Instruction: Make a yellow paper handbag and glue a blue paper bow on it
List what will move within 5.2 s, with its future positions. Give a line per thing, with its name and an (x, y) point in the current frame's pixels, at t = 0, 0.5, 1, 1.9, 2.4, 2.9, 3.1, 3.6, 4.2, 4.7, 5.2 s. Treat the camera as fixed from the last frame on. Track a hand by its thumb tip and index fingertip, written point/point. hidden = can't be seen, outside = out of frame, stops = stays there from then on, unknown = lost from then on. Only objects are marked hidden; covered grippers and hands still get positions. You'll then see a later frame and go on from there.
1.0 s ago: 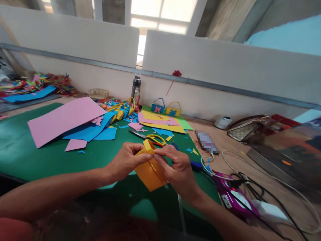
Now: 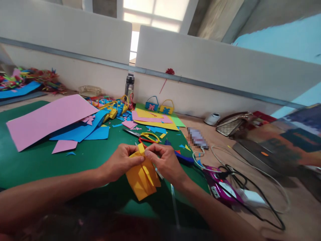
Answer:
yellow paper handbag: (142, 177) (143, 181) (142, 170) (139, 151) (140, 148) (145, 150) (145, 161) (144, 166) (145, 169) (141, 176) (144, 177)
left hand: (149, 158)/(144, 161) (149, 159)/(144, 162) (146, 155)/(139, 159) (141, 137)/(138, 135) (140, 135)/(136, 134) (133, 129)/(127, 134) (146, 152)/(151, 148) (143, 157)/(146, 163) (149, 161)/(153, 161) (143, 157)/(146, 164) (144, 159)/(142, 169)
right hand: (147, 150)/(144, 158) (146, 154)/(145, 161) (148, 154)/(148, 163) (158, 140)/(155, 148) (152, 152)/(152, 158) (158, 147)/(160, 155) (154, 154)/(154, 163) (153, 160)/(147, 156) (154, 160)/(143, 160) (152, 158)/(147, 156) (153, 158)/(151, 165)

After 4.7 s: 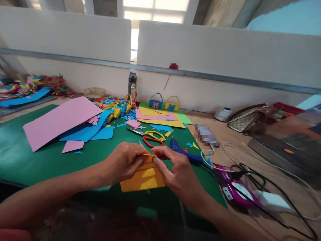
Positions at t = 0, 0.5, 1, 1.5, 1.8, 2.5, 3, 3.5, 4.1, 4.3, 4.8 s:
yellow paper handbag: (143, 175) (146, 177) (148, 178) (153, 175) (148, 177) (148, 178) (148, 178) (146, 179) stops
left hand: (145, 156)/(149, 163) (146, 158)/(145, 168) (146, 159)/(145, 165) (154, 167)/(152, 163) (147, 157)/(148, 163) (146, 160)/(149, 163) (146, 161)/(149, 162) (151, 158)/(152, 163) (153, 160)/(151, 163) (153, 160)/(150, 164) (151, 156)/(148, 162)
right hand: (155, 157)/(150, 155) (155, 158)/(154, 165) (156, 158)/(153, 165) (157, 155)/(154, 162) (156, 156)/(153, 161) (155, 157)/(153, 162) (155, 156)/(152, 162) (155, 155)/(151, 160) (154, 156)/(149, 159) (153, 158)/(148, 161) (158, 153)/(153, 158)

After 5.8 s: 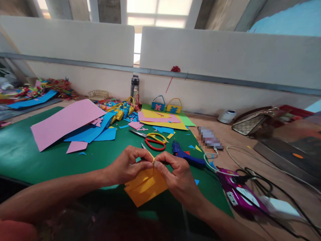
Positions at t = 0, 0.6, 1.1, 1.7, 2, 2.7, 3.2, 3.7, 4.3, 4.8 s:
yellow paper handbag: (146, 185) (147, 173) (148, 174) (149, 175) (150, 175) (140, 184) (143, 181) (143, 181) (141, 181) (141, 179)
left hand: (154, 163)/(152, 169) (151, 155)/(151, 161) (150, 155)/(153, 157) (152, 159)/(156, 162) (152, 161)/(155, 164) (151, 155)/(146, 164) (153, 160)/(153, 162) (151, 162)/(148, 168) (148, 166)/(149, 171) (145, 166)/(141, 171)
right hand: (156, 160)/(155, 169) (155, 159)/(153, 164) (155, 159)/(153, 161) (161, 159)/(154, 166) (161, 159)/(155, 168) (154, 160)/(150, 167) (154, 158)/(152, 163) (155, 159)/(151, 162) (155, 160)/(152, 167) (156, 158)/(159, 169)

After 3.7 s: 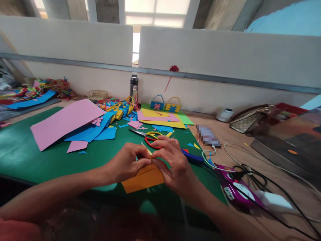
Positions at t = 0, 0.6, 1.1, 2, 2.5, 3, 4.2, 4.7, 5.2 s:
yellow paper handbag: (143, 178) (142, 178) (141, 176) (141, 174) (143, 173) (143, 186) (145, 171) (144, 167) (146, 161)
left hand: (151, 159)/(148, 165) (147, 163)/(149, 168) (145, 164)/(141, 169) (147, 163)/(144, 168) (145, 163)/(142, 167) (145, 175)/(143, 175) (145, 161)/(141, 164) (146, 158)/(143, 163) (150, 157)/(151, 165)
right hand: (154, 157)/(151, 159) (155, 157)/(152, 165) (155, 156)/(159, 166) (150, 161)/(153, 166) (152, 160)/(154, 165) (146, 177)/(152, 179) (154, 163)/(160, 169) (153, 164)/(155, 160) (150, 160)/(152, 163)

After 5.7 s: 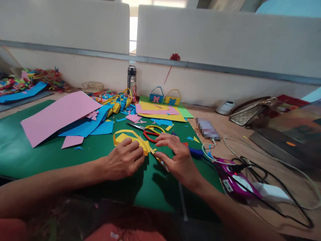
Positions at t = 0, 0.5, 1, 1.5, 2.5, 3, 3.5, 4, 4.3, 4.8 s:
yellow paper handbag: (131, 141) (127, 151) stops
left hand: (143, 157)/(140, 159) (135, 172)/(137, 166) (141, 185)/(136, 172) (144, 193)/(137, 176) (143, 197)/(135, 179) (141, 196)/(136, 176) (141, 196)/(138, 172) (141, 195)/(140, 169) (142, 197)/(140, 170) (141, 198)/(138, 174)
right hand: (155, 150)/(156, 149) (150, 161)/(150, 166) (144, 157)/(146, 163) (142, 157)/(147, 166) (139, 161)/(142, 169) (137, 163)/(143, 171) (139, 159)/(148, 170) (145, 159)/(146, 167) (145, 160)/(145, 168) (141, 160)/(143, 169)

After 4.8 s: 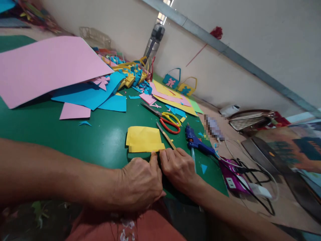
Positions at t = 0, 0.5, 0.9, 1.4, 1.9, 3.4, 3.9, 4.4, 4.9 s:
yellow paper handbag: (144, 140) (147, 147) (146, 149) (146, 149) (147, 147) (147, 147) (147, 147) (146, 148) (164, 134)
left hand: (164, 192)/(157, 165) (152, 136)/(158, 134) (149, 146)/(146, 146) (148, 145)/(142, 145) (146, 146)/(141, 145) (147, 148)/(141, 146) (148, 146)/(143, 145) (144, 149)/(143, 144) (164, 105)/(169, 123)
right hand: (164, 153)/(163, 161) (166, 146)/(169, 156) (166, 147)/(167, 155) (163, 151)/(163, 158) (157, 156)/(157, 164) (143, 167)/(142, 168) (140, 172)/(141, 172) (160, 153)/(163, 154) (187, 136)/(182, 139)

